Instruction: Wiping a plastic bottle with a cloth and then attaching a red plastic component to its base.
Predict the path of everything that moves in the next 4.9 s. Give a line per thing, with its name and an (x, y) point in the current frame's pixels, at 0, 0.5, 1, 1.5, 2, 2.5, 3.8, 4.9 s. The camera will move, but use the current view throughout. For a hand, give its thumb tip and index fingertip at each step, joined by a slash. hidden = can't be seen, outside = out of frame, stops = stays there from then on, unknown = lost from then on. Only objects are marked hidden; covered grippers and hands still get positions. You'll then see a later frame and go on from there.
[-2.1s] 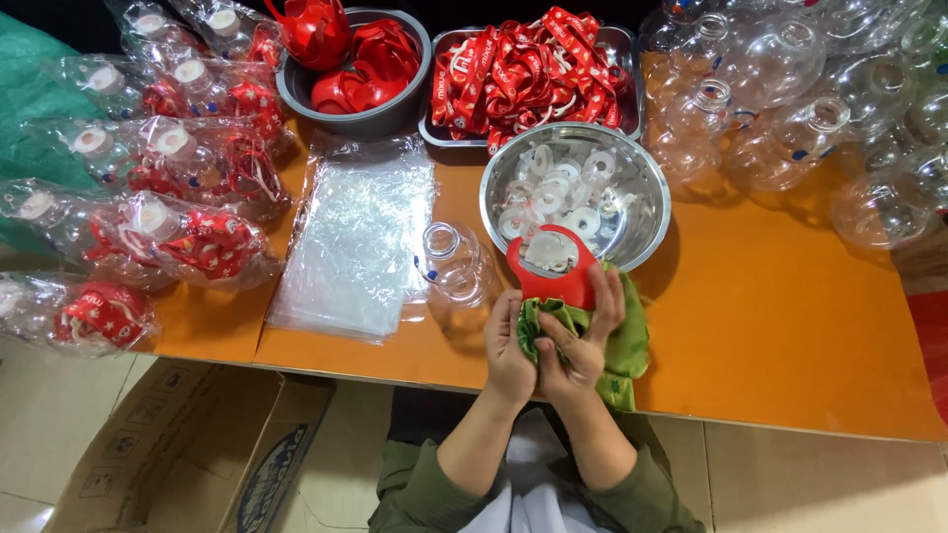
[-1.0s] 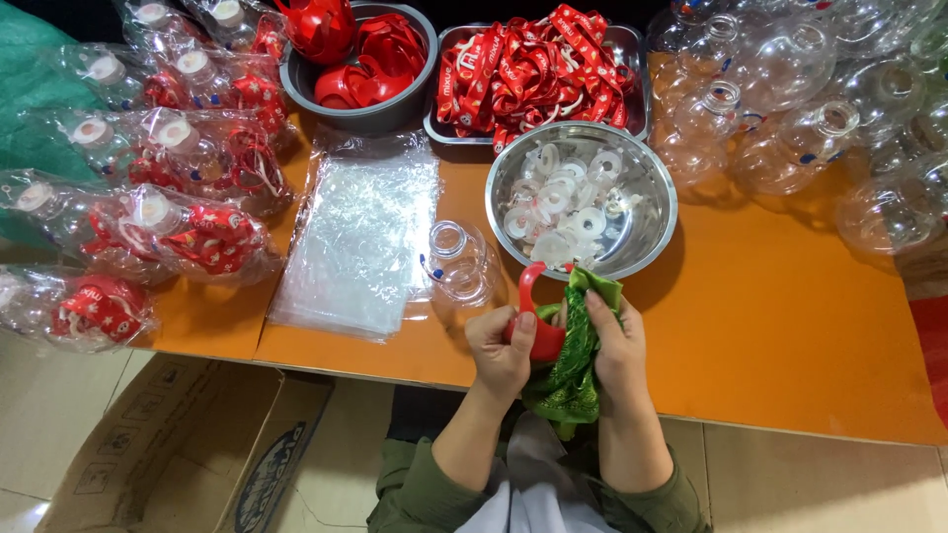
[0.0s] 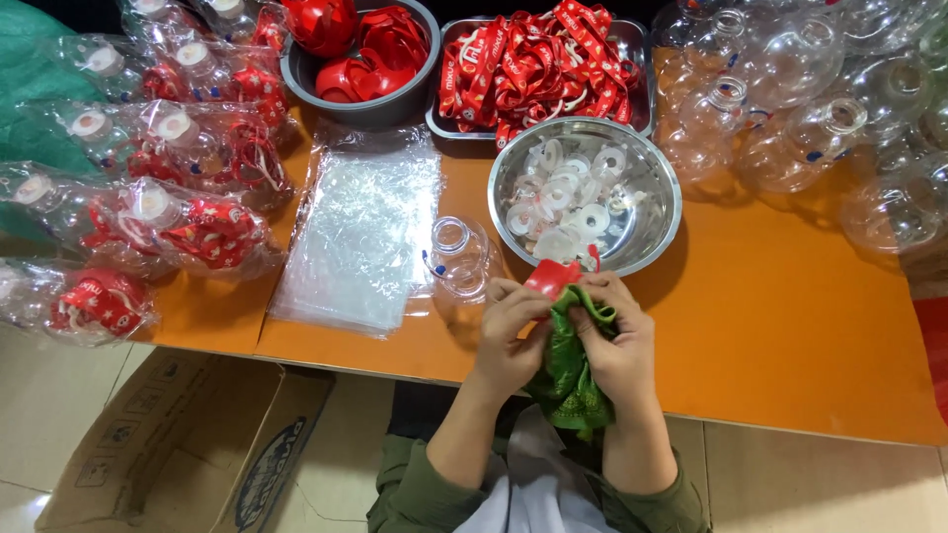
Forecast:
red plastic bottle sleeve: (554, 281) (559, 287) (575, 267) (599, 305) (581, 273) (551, 273) (554, 287) (580, 333)
green cloth: (573, 360) (586, 340) (604, 331) (609, 350) (603, 329) (596, 340) (617, 319) (626, 314)
left hand: (557, 310)/(556, 310) (570, 317)/(573, 319) (564, 305)/(574, 288) (560, 315)/(566, 318) (540, 299)/(550, 290) (506, 299)/(512, 293) (511, 311)/(518, 301) (509, 256)/(427, 218)
right hand: (567, 302)/(563, 296) (606, 278)/(599, 282) (581, 317)/(590, 277) (694, 271)/(643, 271) (588, 311)/(638, 266) (631, 304)/(628, 302) (605, 317)/(615, 291) (613, 299)/(604, 329)

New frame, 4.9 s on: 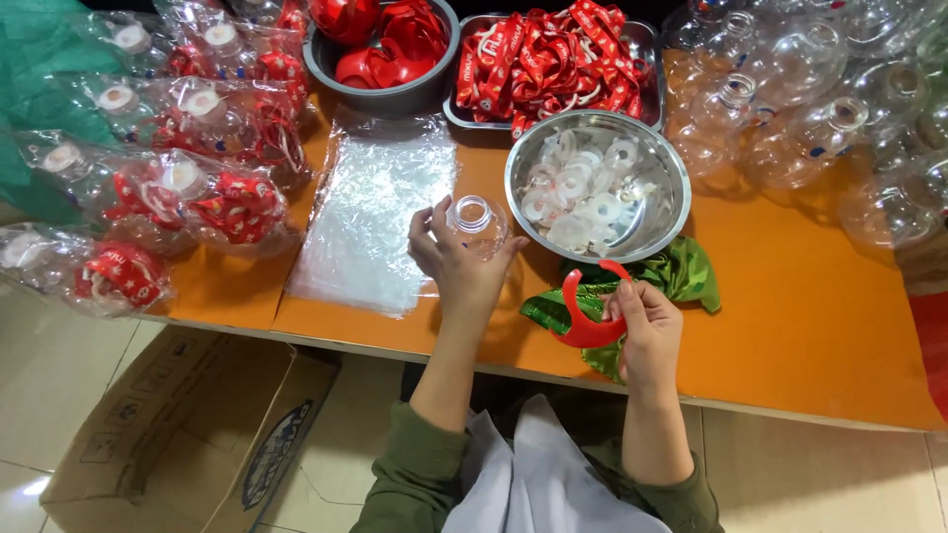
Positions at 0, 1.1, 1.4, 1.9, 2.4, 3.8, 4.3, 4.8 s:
red plastic bottle sleeve: (591, 315) (548, 334) (517, 325) (509, 313) (507, 313) (505, 305) stops
clear plastic bottle: (476, 232) (491, 261) (491, 261) (492, 252) (490, 261) (495, 254) stops
left hand: (524, 240)/(447, 200) (460, 307)/(427, 247) (505, 313)/(478, 284) (487, 291)/(484, 295) (485, 288)/(477, 301) (476, 270)/(472, 287) (474, 261)/(471, 278) (472, 276)/(469, 291)
right hand: (624, 283)/(615, 313) (568, 302)/(567, 321) (532, 297)/(538, 313) (516, 283)/(518, 293) (512, 276)/(514, 292) (525, 254)/(520, 278) (530, 249)/(517, 271) (530, 249)/(516, 267)

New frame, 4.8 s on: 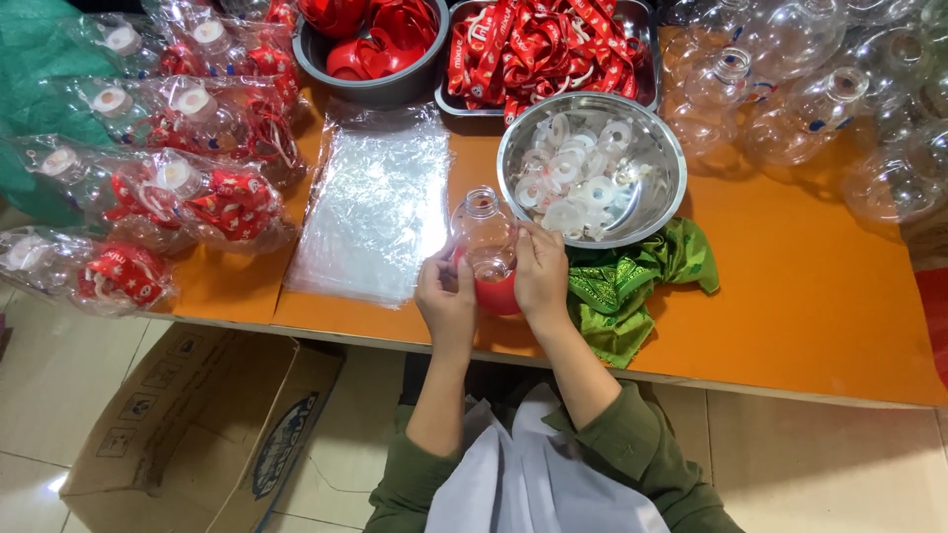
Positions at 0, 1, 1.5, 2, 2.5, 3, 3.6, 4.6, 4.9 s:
red plastic bottle sleeve: (493, 287) (484, 288) (483, 283) (475, 266) (457, 259) stops
clear plastic bottle: (486, 238) (478, 258) (476, 252) (474, 246) (458, 234) stops
left hand: (462, 260)/(460, 276) (452, 266)/(455, 275) (454, 274)/(445, 256) (485, 279)/(412, 237) (454, 258)/(422, 226) (479, 293)/(479, 280) (577, 230)/(577, 218) (582, 209)/(571, 168) (586, 206)/(568, 166)
right hand: (520, 231)/(507, 250) (512, 233)/(508, 258) (522, 275)/(508, 244) (519, 267)/(513, 239) (495, 282)/(498, 239) (543, 272)/(535, 257) (606, 228)/(599, 216) (596, 202)/(592, 181) (605, 179)/(602, 157)

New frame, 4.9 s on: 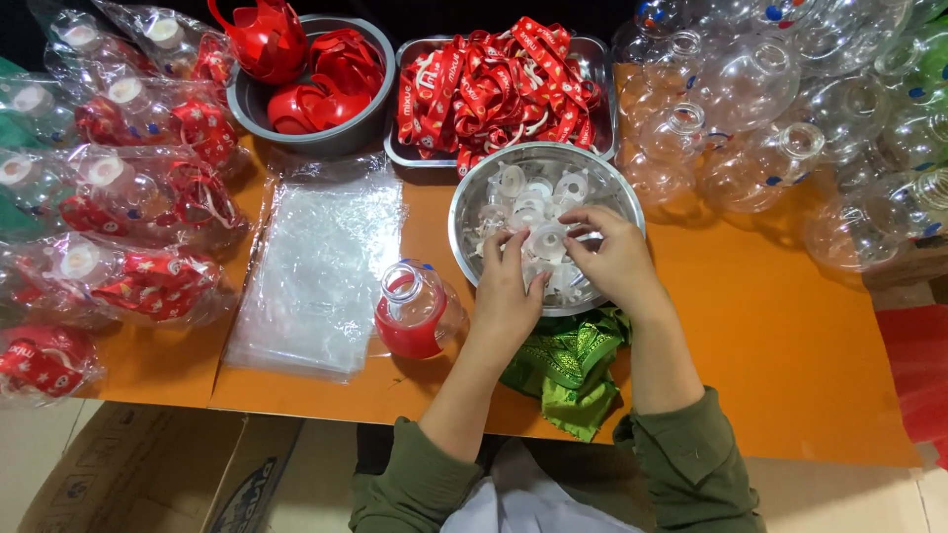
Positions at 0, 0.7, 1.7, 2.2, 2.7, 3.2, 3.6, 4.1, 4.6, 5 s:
translucent white bottle cap: (548, 243) (546, 242) (540, 278) (538, 285) hidden hidden hidden hidden hidden hidden
left hand: (547, 273)/(526, 232) (527, 256)/(527, 249) (550, 296)/(525, 254) (553, 315)/(508, 269) (522, 273)/(502, 231) (537, 276)/(509, 229) (541, 276)/(518, 238) (549, 275)/(534, 243) (543, 280)/(530, 253) (555, 306)/(552, 281)
right hand: (566, 242)/(561, 220) (566, 261)/(555, 229) (551, 300)/(604, 256) (622, 306)/(631, 281) (579, 288)/(578, 274) (561, 266)/(557, 244) (578, 269)/(596, 233) (561, 267)/(560, 238) (562, 263)/(570, 235) (506, 250)/(478, 228)

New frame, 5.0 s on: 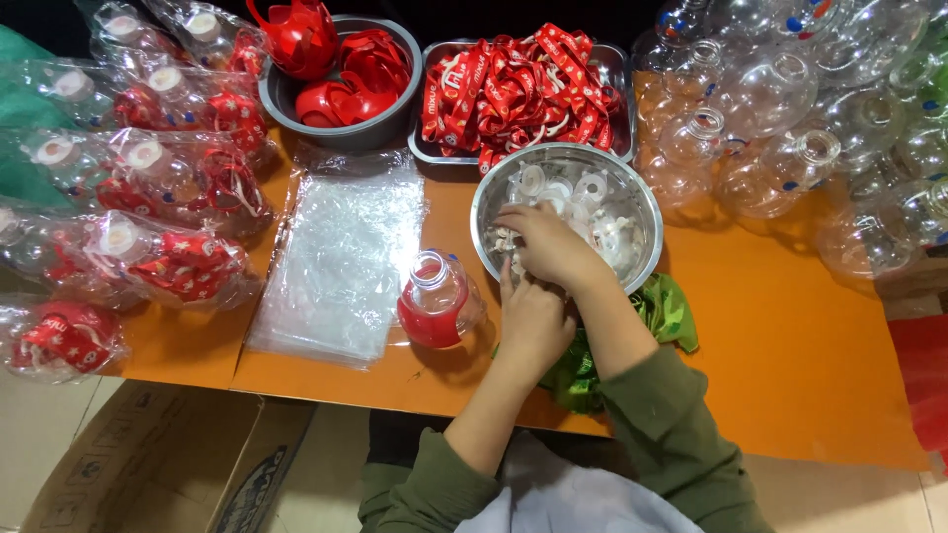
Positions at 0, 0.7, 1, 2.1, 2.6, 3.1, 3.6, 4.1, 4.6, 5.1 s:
green cloth: (607, 343) (607, 343) (607, 343) (607, 343) (607, 343) (607, 343) (590, 356) (606, 362) (613, 353) (599, 391)
translucent white bottle cap: hidden hidden hidden (537, 224) (552, 263) (537, 282) (531, 300) (548, 308) (591, 337) (575, 312)
left hand: (572, 304)/(569, 279) (571, 279)/(559, 250) (540, 265)/(533, 234) (551, 274)/(519, 236) (509, 282)/(542, 244) (553, 311)/(515, 251) (545, 320)/(516, 267) (560, 325)/(530, 269) (602, 360)/(590, 298) (576, 327)/(563, 285)
right hand: (524, 248)/(497, 225) (570, 227)/(565, 219) (557, 266)/(559, 261) (537, 225)/(534, 209) (549, 283)/(559, 268) (643, 297)/(643, 288) (595, 324)/(636, 304) (631, 342)/(631, 330) (639, 314)/(652, 309) (610, 317)/(610, 356)

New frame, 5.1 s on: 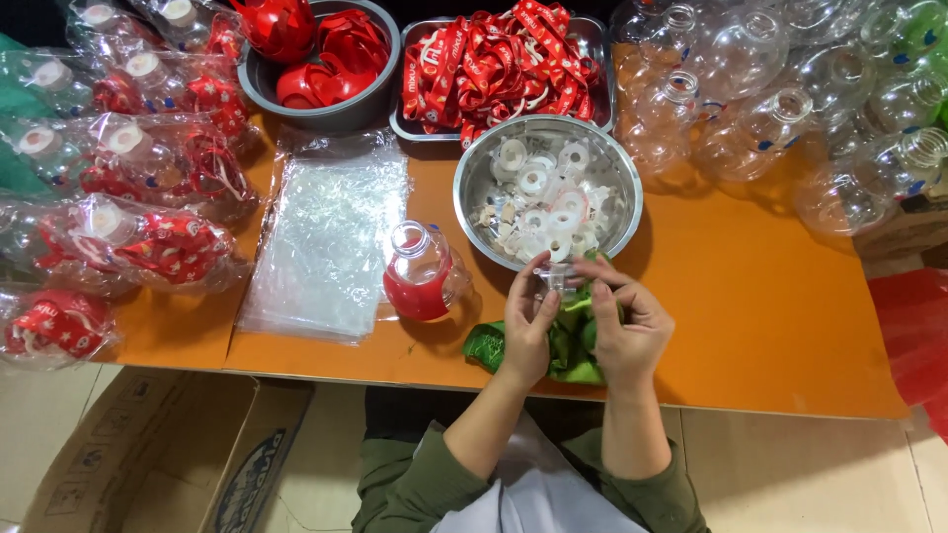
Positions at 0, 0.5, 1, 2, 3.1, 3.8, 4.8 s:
green cloth: (572, 333) (550, 331) (540, 348) (542, 343) (550, 340) (541, 345) (542, 354)
translucent white bottle cap: (558, 278) (526, 277) (535, 267) (542, 262) (543, 272) (540, 267) (540, 281)
left hand: (560, 293)/(547, 255) (523, 292)/(510, 242) (547, 289)/(523, 233) (537, 272)/(525, 221) (546, 284)/(545, 248) (538, 284)/(533, 242) (556, 307)/(518, 239)
right hand: (590, 279)/(593, 318) (555, 298)/(549, 298) (550, 296)/(544, 287) (542, 286)/(548, 286) (548, 291)/(548, 280) (546, 292)/(544, 280) (554, 287)/(554, 280)

